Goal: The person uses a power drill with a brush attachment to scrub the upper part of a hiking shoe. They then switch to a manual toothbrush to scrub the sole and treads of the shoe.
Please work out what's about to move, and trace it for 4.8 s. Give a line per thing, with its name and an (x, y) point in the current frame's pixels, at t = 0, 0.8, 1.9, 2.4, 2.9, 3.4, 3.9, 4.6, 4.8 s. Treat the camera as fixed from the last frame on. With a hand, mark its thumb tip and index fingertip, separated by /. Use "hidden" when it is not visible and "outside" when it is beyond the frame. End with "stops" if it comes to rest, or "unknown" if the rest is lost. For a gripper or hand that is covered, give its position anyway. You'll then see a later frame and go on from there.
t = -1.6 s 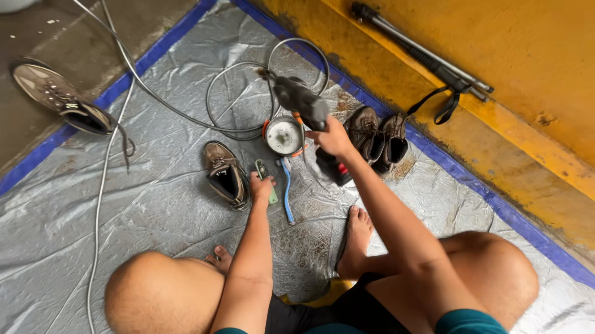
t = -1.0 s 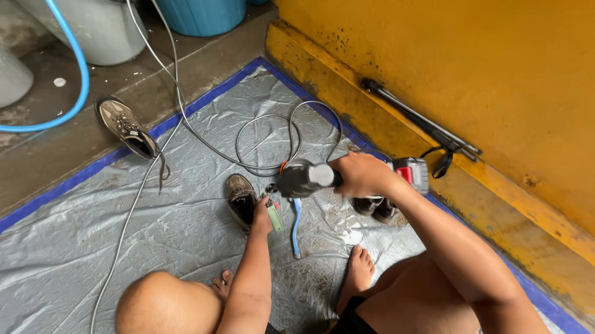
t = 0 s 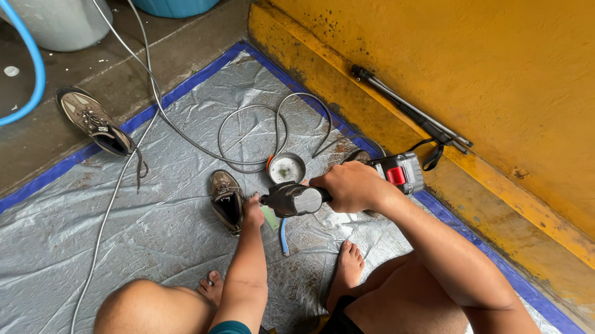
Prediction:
black cordless power washer gun: (333, 192) (334, 189) (327, 190) (308, 177) (302, 181) (298, 182) (292, 183) (315, 176) (332, 174)
brown hiking shoe: (227, 199) (227, 199) (227, 199) (227, 199) (233, 200) (235, 199) (234, 200) (242, 194) (246, 193)
left hand: (260, 189)/(261, 193) (259, 186)/(254, 183) (274, 188)/(266, 186) (263, 193)/(260, 197) (228, 202)/(225, 200) (222, 186)/(222, 178) (220, 189)/(213, 187) (256, 186)/(243, 198) (261, 189)/(248, 197)
right hand: (328, 200)/(320, 197) (330, 199)/(323, 192) (325, 202)/(314, 194) (302, 190)/(297, 177) (294, 198)/(297, 183) (295, 199)/(283, 181) (291, 198)/(283, 183) (312, 189)/(313, 176) (323, 190)/(330, 176)

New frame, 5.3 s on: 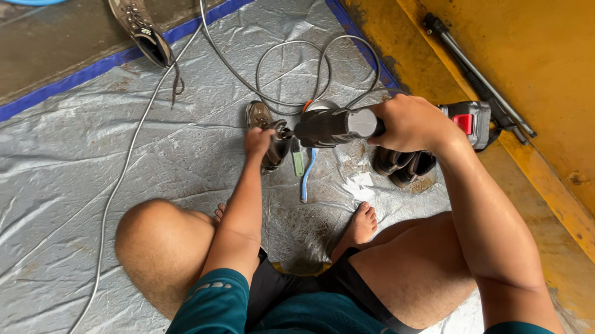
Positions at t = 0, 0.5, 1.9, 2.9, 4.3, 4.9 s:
black cordless power washer gun: (379, 125) (357, 120) (341, 133) (312, 168) (313, 144) (320, 149)
brown hiking shoe: (268, 135) (260, 137) (248, 114) (265, 128) (260, 96) (257, 115)
left hand: (280, 133)/(270, 136) (243, 132)/(242, 133) (249, 125)/(251, 131) (270, 128)/(256, 129) (255, 118)/(254, 113) (266, 136)/(251, 123)
right hand: (366, 141)/(376, 128) (345, 138)/(352, 123) (337, 144)/(328, 133) (316, 183)/(301, 170) (317, 161)/(310, 142) (319, 165)/(318, 148)

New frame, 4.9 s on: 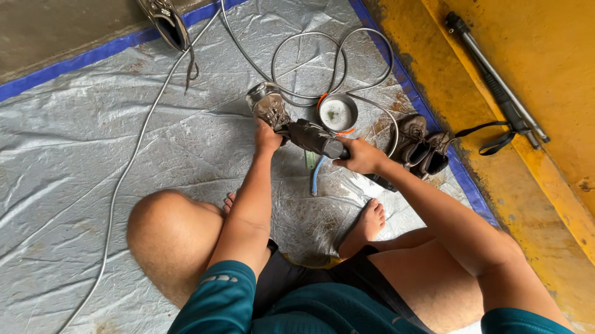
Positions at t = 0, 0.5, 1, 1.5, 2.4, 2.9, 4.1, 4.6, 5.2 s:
black cordless power washer gun: (335, 148) (336, 148) (339, 146) (340, 151) (328, 172) (325, 176) (338, 148) (341, 148) (354, 155)
brown hiking shoe: (270, 109) (274, 106) (272, 97) (285, 90) (273, 130) (273, 131) (268, 95) (273, 102) (279, 106)
left hand: (277, 132)/(263, 117) (277, 134)/(262, 109) (267, 123)/(250, 94) (270, 116)/(265, 95) (269, 136)/(267, 144) (270, 138)/(267, 144) (265, 122)/(261, 112) (271, 127)/(263, 116) (276, 127)/(265, 115)
right hand: (332, 164)/(332, 147) (338, 164)/(333, 144) (351, 162)/(338, 145) (348, 166)/(335, 150) (333, 179)/(322, 170) (327, 184)/(322, 177) (336, 163)/(334, 142) (338, 166)/(338, 149) (355, 173)/(348, 152)

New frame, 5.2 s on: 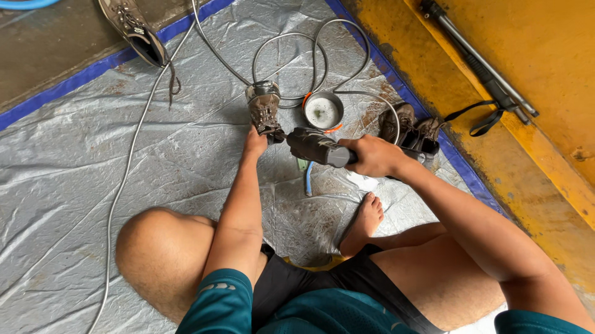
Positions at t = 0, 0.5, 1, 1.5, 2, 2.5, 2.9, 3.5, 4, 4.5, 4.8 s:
black cordless power washer gun: (342, 152) (334, 148) (338, 135) (334, 137) (330, 153) (332, 148) (337, 133) (336, 133) (351, 144) (376, 133) (373, 133)
brown hiking shoe: (266, 111) (266, 96) (267, 82) (269, 85) (265, 102) (260, 101) (277, 81) (269, 79) (273, 106) (267, 142) (265, 141)
left hand: (265, 133)/(254, 122) (264, 126)/(261, 112) (261, 109)/(250, 83) (262, 113)/(252, 86) (265, 126)/(257, 116) (264, 124)/(258, 122) (266, 114)/(261, 90) (261, 108)/(254, 83) (261, 123)/(262, 114) (262, 136)/(266, 130) (260, 135)/(260, 129)
right hand: (345, 170)/(336, 150) (340, 166)/(328, 146) (348, 158)/(339, 138) (345, 158)/(337, 140) (339, 169)/(326, 150) (339, 164)/(330, 144) (340, 150)/(334, 129) (343, 151)/(337, 132) (346, 159)/(343, 141) (374, 158)/(377, 144) (368, 156)/(373, 141)

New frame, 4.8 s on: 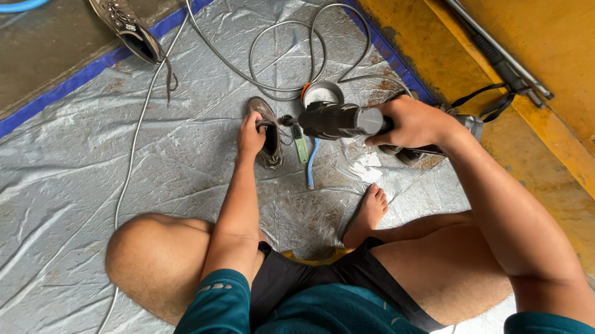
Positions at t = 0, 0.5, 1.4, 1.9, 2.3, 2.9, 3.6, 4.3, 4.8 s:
black cordless power washer gun: (374, 122) (376, 121) (365, 127) (365, 127) (361, 127) (369, 132) (376, 125) (379, 117) (381, 116)
brown hiking shoe: (266, 133) (266, 133) (274, 119) (269, 124) (267, 120) (269, 121) (279, 127) (281, 123) (270, 122)
left hand: (262, 127)/(261, 120) (285, 140)/(270, 132) (282, 129)/(275, 116) (268, 119)/(261, 123) (261, 124)/(254, 118) (267, 123)/(254, 119) (275, 127)/(269, 120) (275, 127)/(272, 121) (281, 121)/(262, 125)
right hand: (368, 147)/(374, 131) (361, 141)/(372, 128) (346, 146)/(350, 131) (348, 144)/(354, 130) (350, 146)/(355, 133) (361, 149)/(356, 133) (366, 141)/(365, 127) (364, 134)/(363, 120) (367, 131)/(368, 118)

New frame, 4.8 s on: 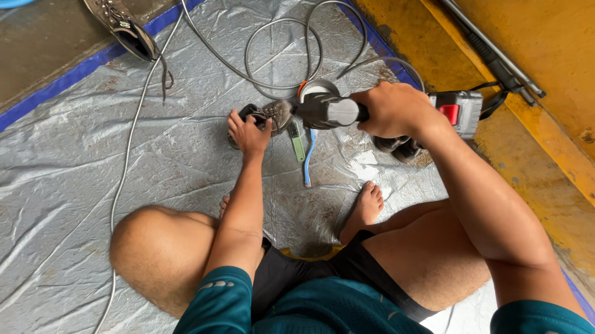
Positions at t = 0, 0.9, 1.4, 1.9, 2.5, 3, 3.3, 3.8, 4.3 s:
black cordless power washer gun: (370, 112) (370, 109) (376, 114) (372, 108) (372, 121) (381, 110) (381, 110) (378, 109) (384, 113)
green scrub brush: (296, 142) (296, 142) (299, 149) (291, 160) stops
left hand: (273, 119)/(254, 124) (263, 122)/(258, 118) (269, 113)/(251, 115) (254, 113)/(253, 109) (277, 114)/(268, 114) (268, 111)/(264, 109) (267, 112)/(262, 108) (270, 122)/(264, 113) (274, 132)/(268, 114)
right hand: (357, 128)/(358, 115) (354, 127)/(362, 112) (362, 130)/(362, 118) (360, 128)/(370, 112) (359, 136)/(361, 124) (363, 126)/(372, 117) stops

